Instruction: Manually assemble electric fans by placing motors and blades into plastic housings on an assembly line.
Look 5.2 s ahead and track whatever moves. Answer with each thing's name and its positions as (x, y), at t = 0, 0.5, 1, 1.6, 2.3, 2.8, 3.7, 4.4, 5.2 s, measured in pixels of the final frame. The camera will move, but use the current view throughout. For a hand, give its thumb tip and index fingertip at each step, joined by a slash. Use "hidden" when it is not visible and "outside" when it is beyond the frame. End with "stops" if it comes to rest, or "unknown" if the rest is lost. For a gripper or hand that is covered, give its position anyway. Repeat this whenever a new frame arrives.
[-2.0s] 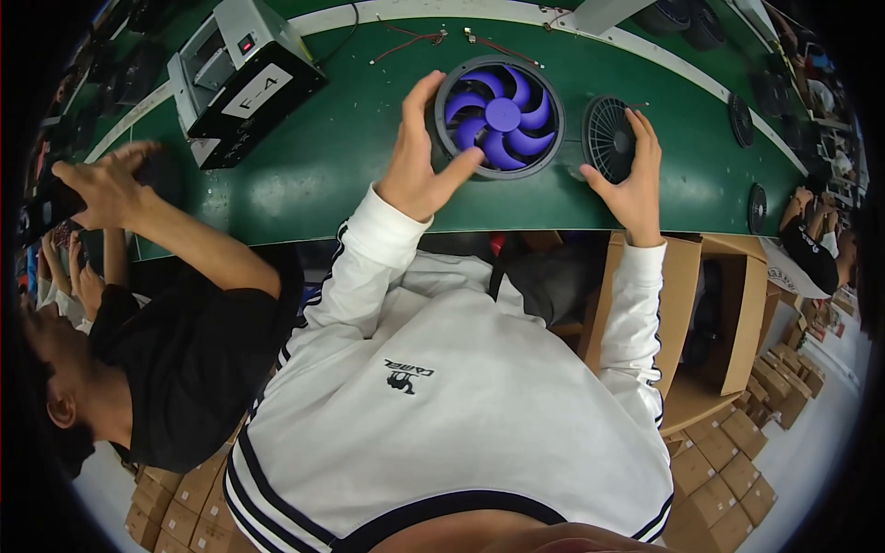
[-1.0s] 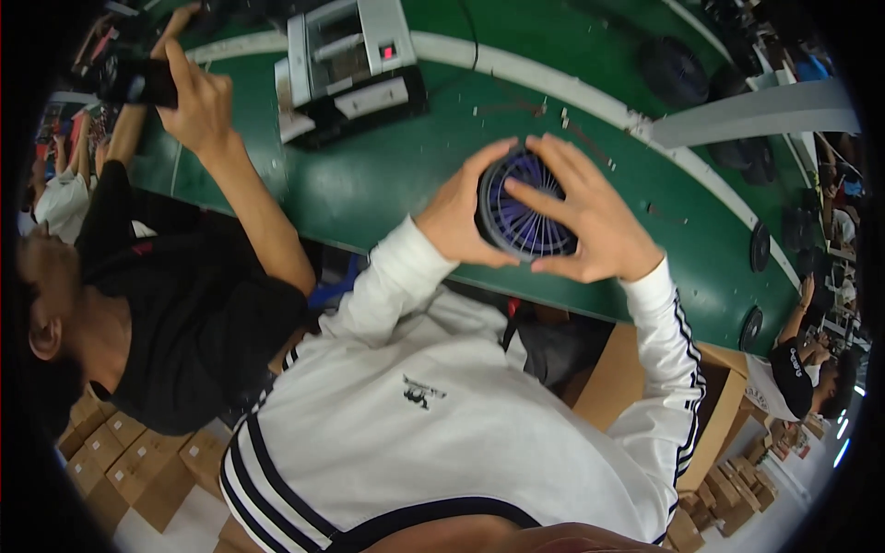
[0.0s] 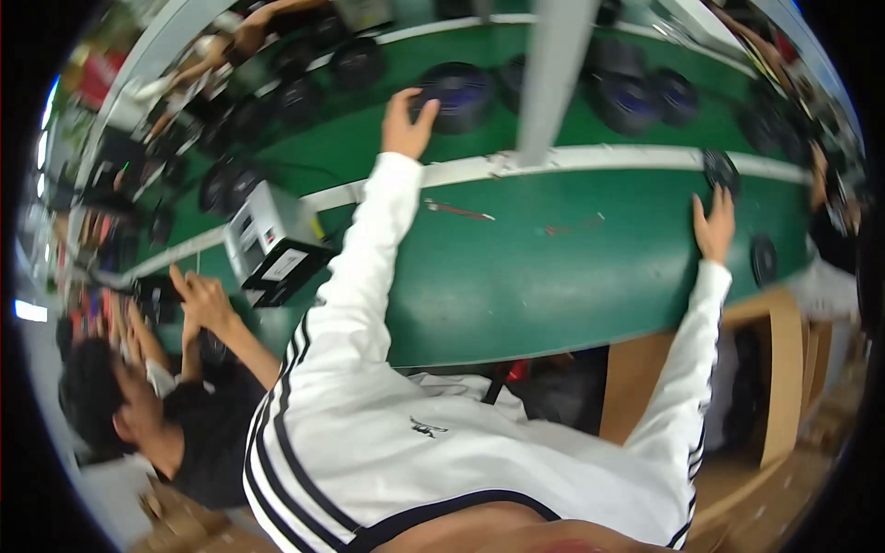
black fan housing with red wire: (357, 64) (378, 70) (407, 197) (449, 289) (452, 286) (395, 194) (242, 234) (229, 244) hidden
round gray fan grille: (720, 174) (675, 207) (603, 274) (566, 302) (544, 305) (549, 292) (547, 300) (551, 305) (557, 281)
fan housing with purple blades: hidden hidden hidden hidden hidden (313, 134) (313, 134) (341, 120) (441, 272)
left hand: (428, 106)/(408, 91) (377, 88)/(374, 81) (423, 243)/(422, 236) (442, 343)/(431, 335) (438, 342)/(433, 341) (421, 257)/(410, 247) (273, 278)/(257, 279) (381, 122)/(370, 111) (407, 286)/(397, 248)
right hand: (698, 197)/(719, 182) (652, 240)/(666, 225) (602, 303)/(611, 288) (561, 331)/(581, 283) (546, 337)/(560, 287) (554, 297)/(571, 267) (557, 305)/(569, 277) (558, 317)/(572, 283) (546, 311)/(562, 250)

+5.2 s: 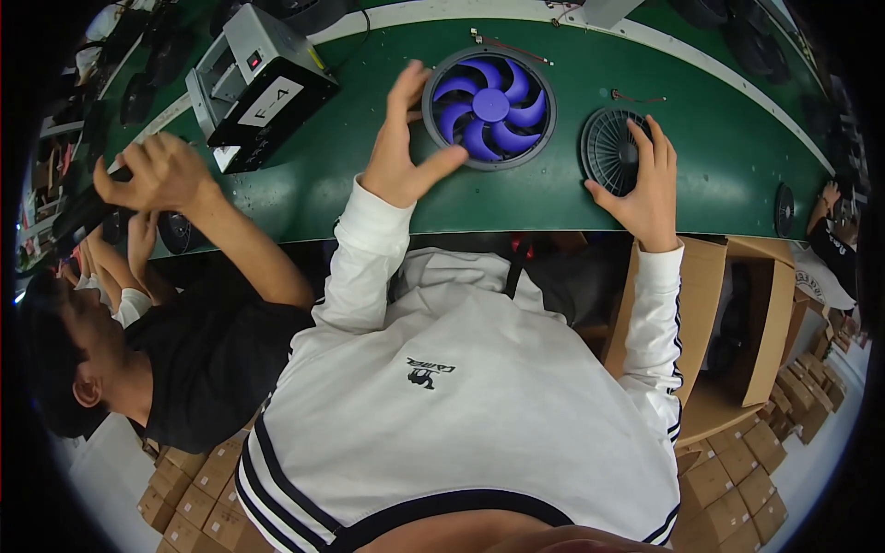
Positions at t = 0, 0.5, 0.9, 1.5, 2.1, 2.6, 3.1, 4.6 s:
round gray fan grille: (617, 152) (530, 106) (494, 119) outside hidden hidden hidden outside
fan housing with purple blades: (489, 108) (465, 115) (473, 110) outside hidden hidden hidden outside
round gray fan grille: (784, 210) (784, 210) (784, 210) (779, 213) (632, 160) (622, 165) (615, 161) outside
fan housing with purple blades: hidden hidden outside outside (468, 45) (474, 111) (494, 130) outside
left hand: (440, 121)/(432, 73) (464, 163)/(391, 77) (501, 178)/(425, 87) outside (389, 32)/(405, 21) (469, 151)/(410, 75) (492, 198)/(419, 77) outside
right hand: (592, 184)/(625, 122) (508, 163)/(504, 63) (468, 167)/(453, 78) (759, 175)/(777, 184) (643, 177)/(667, 151) (602, 199)/(631, 149) (581, 184)/(621, 128) (643, 166)/(660, 147)

